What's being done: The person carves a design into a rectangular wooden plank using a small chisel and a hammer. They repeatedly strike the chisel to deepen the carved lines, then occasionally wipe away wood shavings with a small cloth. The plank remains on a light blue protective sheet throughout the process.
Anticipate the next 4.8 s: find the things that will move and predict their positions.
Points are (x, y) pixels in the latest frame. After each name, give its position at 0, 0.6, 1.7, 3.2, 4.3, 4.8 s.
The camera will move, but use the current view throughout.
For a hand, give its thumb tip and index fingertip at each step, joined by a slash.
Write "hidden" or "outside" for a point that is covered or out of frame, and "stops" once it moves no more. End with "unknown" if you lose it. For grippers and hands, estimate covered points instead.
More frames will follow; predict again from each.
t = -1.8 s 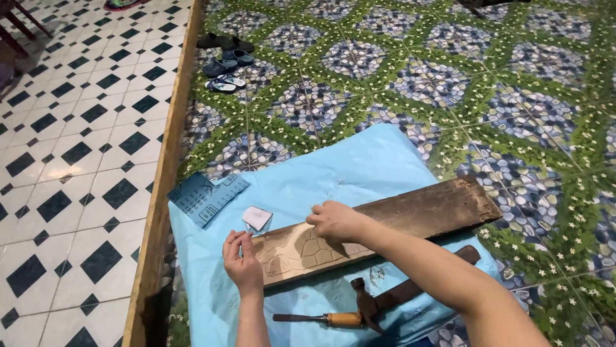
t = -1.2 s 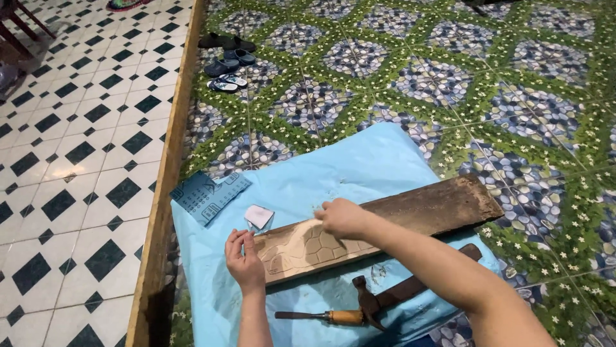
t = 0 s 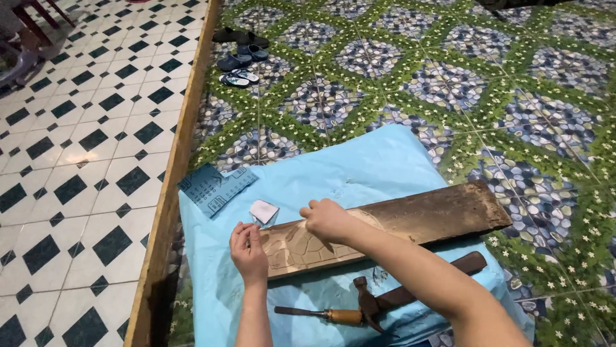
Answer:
left hand: (252, 229)/(259, 227) (254, 228)/(259, 229) (254, 228)/(259, 229) (254, 229)/(260, 230) (216, 244)/(237, 229) (213, 247)/(237, 231)
right hand: (330, 254)/(330, 237) (319, 255)/(312, 246) (295, 257)/(299, 258) (295, 251)/(297, 252) (292, 252)/(291, 250) (275, 263)/(269, 256)

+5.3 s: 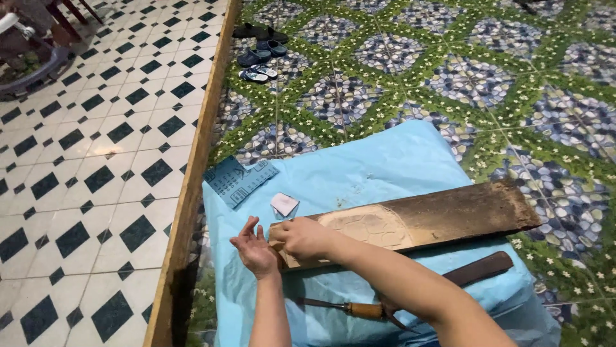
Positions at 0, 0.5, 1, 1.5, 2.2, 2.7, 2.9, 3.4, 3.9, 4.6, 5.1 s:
small folded blue sandpaper piece: hidden hidden hidden hidden (391, 246) (390, 248) (390, 246) (390, 243) (390, 237) (390, 230) (386, 241)
left hand: (230, 241)/(253, 222) (228, 240)/(252, 221) (231, 239)/(254, 220) (234, 237)/(258, 219) (259, 223)/(265, 221) (264, 221)/(269, 219) stops
right hand: (287, 250)/(288, 248) (283, 258)/(287, 258) (303, 250)/(308, 254) (331, 250)/(339, 252) (404, 243)/(392, 245) (401, 248)/(391, 244) (365, 256)/(357, 254) (397, 242)/(389, 239) (367, 219)/(359, 225) (407, 235)/(399, 235) (390, 240)/(397, 248)

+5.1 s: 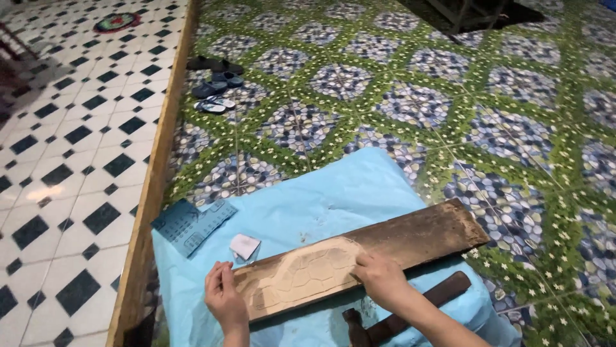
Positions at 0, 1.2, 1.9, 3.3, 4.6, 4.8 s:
small folded blue sandpaper piece: (354, 274) hidden hidden hidden (386, 250) (334, 268)
left hand: (224, 270)/(232, 265) (207, 277)/(224, 269) (174, 303)/(199, 279) (239, 257)/(240, 254) (243, 262)/(242, 259) (247, 260)/(246, 259)
right hand: (358, 272)/(365, 280) (296, 306)/(291, 311) (269, 309)/(269, 311) (309, 288)/(311, 290) (389, 254)/(389, 254) (336, 275)/(337, 273)

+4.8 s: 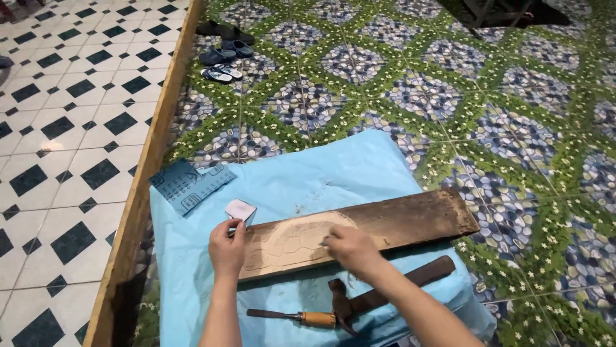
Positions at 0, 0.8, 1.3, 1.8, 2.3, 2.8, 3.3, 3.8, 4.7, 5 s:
small folded blue sandpaper piece: (325, 241) (321, 240) (324, 233) (316, 228) (330, 222) (327, 220) (297, 225) (294, 230) (306, 253) (288, 239)
thin small metal carving pick: (232, 230) (307, 259) (359, 279) (360, 280) (353, 279) stops
left hand: (241, 224)/(241, 223) (323, 249)/(320, 237) (313, 245)/(317, 248) (306, 244)/(312, 246) (321, 239)/(326, 242) (328, 244)/(328, 244) (289, 242)/(297, 242) (286, 249)/(291, 250) (308, 272)/(312, 269) (285, 257)/(293, 252)
right hand: (326, 248)/(328, 246) (355, 252)/(354, 242) (362, 294)/(358, 287) (359, 284)/(356, 278) stops

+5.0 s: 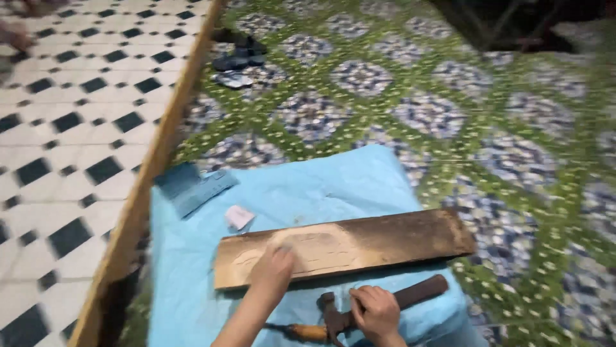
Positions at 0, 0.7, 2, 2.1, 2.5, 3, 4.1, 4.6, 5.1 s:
small folded blue sandpaper piece: (285, 248) (282, 253) (322, 264) (335, 260) (340, 251) hidden (265, 248) (256, 261) (252, 268)
thin small metal carving pick: (349, 290) (349, 291) (349, 289) (349, 287) (348, 289) (349, 291) (403, 240) (397, 243) (395, 242)
left hand: (281, 266)/(290, 261) (274, 267)/(280, 264) (323, 281)/(327, 278) (336, 278)/(340, 278) (336, 265)/(339, 269) (340, 251)/(341, 260) (260, 259)/(267, 247) (244, 270)/(248, 274) (226, 281)/(239, 275)
right hand: (354, 296)/(350, 294) (353, 296)/(351, 293) (353, 294)/(351, 292) (353, 294)/(353, 292) (352, 296)/(352, 292) (353, 298)/(351, 292) (403, 242)/(401, 237) (398, 244)/(394, 241) (397, 243)/(393, 241)

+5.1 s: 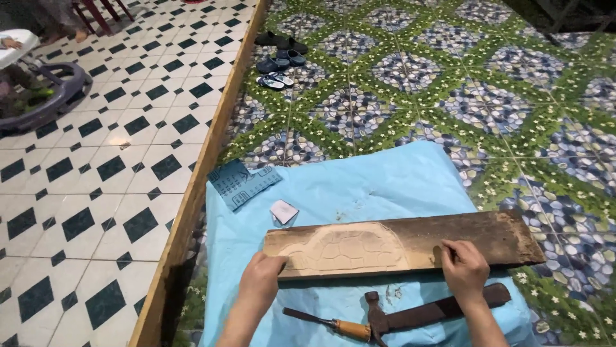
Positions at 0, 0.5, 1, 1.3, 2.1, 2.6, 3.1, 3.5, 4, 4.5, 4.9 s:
left hand: (271, 272)/(282, 267) (288, 282)/(295, 277) (303, 278)/(310, 274) (284, 285)/(297, 271) (309, 260)/(314, 262) (306, 258)/(316, 259) (314, 242)/(330, 236) (319, 247)/(329, 244) (326, 256)/(338, 253) (359, 243)/(370, 245) (380, 248)/(382, 258)

